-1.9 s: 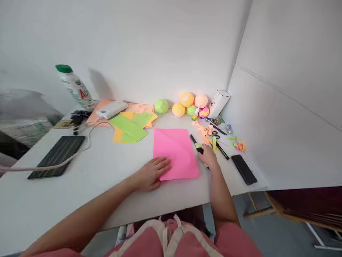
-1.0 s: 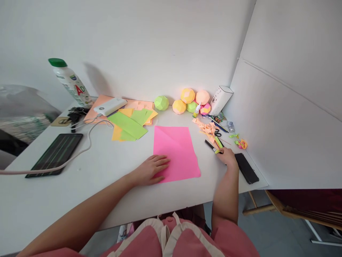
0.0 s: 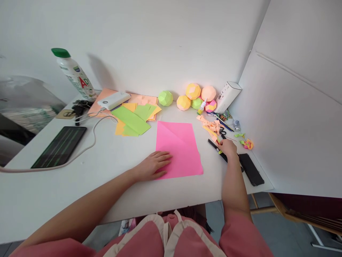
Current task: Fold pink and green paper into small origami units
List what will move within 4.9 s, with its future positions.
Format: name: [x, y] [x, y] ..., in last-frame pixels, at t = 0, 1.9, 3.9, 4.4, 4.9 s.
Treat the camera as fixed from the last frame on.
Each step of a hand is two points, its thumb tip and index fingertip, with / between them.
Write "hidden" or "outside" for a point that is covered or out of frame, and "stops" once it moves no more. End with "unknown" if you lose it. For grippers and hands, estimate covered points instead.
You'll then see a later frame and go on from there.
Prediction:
green and yellow paper strips: [220, 143] [211, 147] [167, 185] [167, 173] [163, 174]
left hand: [166, 171]/[173, 162] [167, 171]/[173, 161] [177, 194]/[177, 194] [171, 174]/[173, 177] [169, 162]/[167, 180]
right hand: [219, 146]/[219, 147] [215, 141]/[216, 139] [163, 184]/[168, 181] [168, 169]/[163, 164] [163, 182]/[159, 163]

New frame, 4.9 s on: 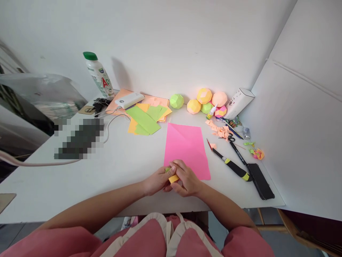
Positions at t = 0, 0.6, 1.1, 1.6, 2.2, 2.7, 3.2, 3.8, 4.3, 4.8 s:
pink paper sheet: [186, 150] [186, 150] [186, 150] [186, 150] [186, 150] [174, 156] [172, 162] stops
green and yellow paper strips: [172, 176] [168, 176] [179, 175] [228, 151] [244, 143] stops
pile of peach origami units: [220, 130] [220, 130] [220, 130] [220, 130] [215, 127] [203, 129] [202, 130] [202, 130] [202, 130] [199, 127]
left hand: [178, 165]/[174, 182] [170, 157]/[178, 174] [179, 170]/[185, 177] [173, 169]/[179, 164] [170, 159]/[171, 161] [170, 159]/[167, 165] [170, 162]/[166, 167] stops
right hand: [170, 184]/[167, 164] [165, 183]/[162, 168] [179, 169]/[176, 163] [231, 146]/[227, 147] [219, 123]/[223, 122] [214, 121]/[213, 122] [219, 127]/[218, 124] [213, 140]/[214, 133] [207, 128]/[208, 124] [198, 125]/[204, 117]

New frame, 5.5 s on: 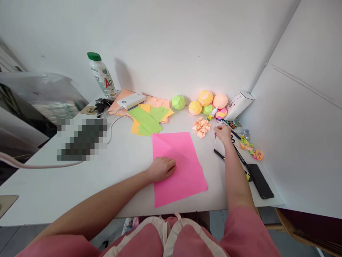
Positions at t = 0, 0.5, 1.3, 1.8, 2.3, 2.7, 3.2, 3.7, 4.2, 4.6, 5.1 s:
black marker pen: [239, 155] [237, 151] [235, 147] [236, 153] stops
left hand: [173, 166]/[171, 170] [173, 166]/[171, 170] [173, 166]/[171, 170] [174, 166]/[171, 170] [176, 167]/[174, 170] [176, 174]/[180, 165] [163, 140]/[172, 153] [170, 152]/[171, 152] [167, 148]/[168, 150] [168, 149]/[169, 150] [170, 149]/[170, 153]
right hand: [215, 129]/[214, 131] [223, 141]/[223, 141] [234, 139]/[235, 140] [197, 129]/[195, 124] [191, 187]/[188, 171] [183, 214]/[182, 192] [196, 176]/[196, 182] [193, 172]/[191, 169] stops

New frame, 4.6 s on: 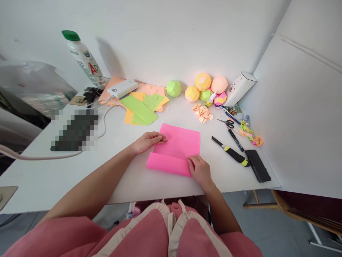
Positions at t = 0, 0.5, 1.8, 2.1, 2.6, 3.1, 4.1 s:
left hand: [163, 136]/[164, 138] [165, 137]/[166, 141] [179, 176]/[186, 166] [179, 175]/[186, 166] [184, 186]/[186, 167] [183, 181]/[186, 162] [177, 190]/[177, 167]
right hand: [190, 160]/[187, 159] [191, 160]/[187, 159] [193, 154]/[188, 152] [193, 154]/[188, 152] [196, 153]/[191, 152] [179, 149]/[175, 149] [176, 153]/[166, 151]

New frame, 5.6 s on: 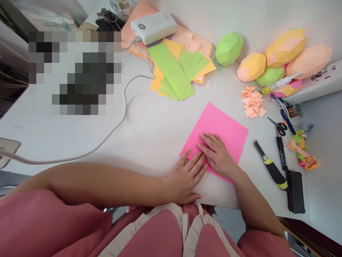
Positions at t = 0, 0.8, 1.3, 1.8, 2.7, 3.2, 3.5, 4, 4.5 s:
right hand: [207, 153]/[196, 145] [206, 153]/[195, 145] [206, 153]/[195, 145] [206, 153]/[196, 145] [207, 153]/[196, 145] [209, 153]/[197, 146] [195, 167]/[188, 160] [193, 163]/[184, 157] [208, 169]/[203, 157]

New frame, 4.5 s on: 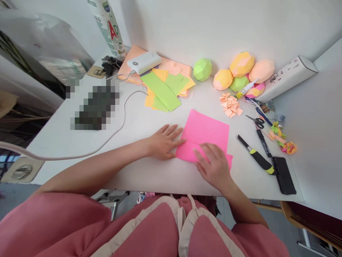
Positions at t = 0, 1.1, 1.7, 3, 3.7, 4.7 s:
pink paper sheet: [204, 139] [199, 150] [197, 151] [196, 151] [197, 151] [196, 148]
left hand: [175, 155]/[184, 140] [186, 170]/[201, 166] [188, 173]/[205, 169] [187, 174]/[199, 168] [200, 177]/[205, 172] [201, 178]/[213, 173]
right hand: [198, 161]/[192, 151] [225, 172]/[225, 167] [223, 174]/[224, 170] [223, 174]/[218, 173] [226, 181]/[222, 181] [222, 176]/[226, 187]

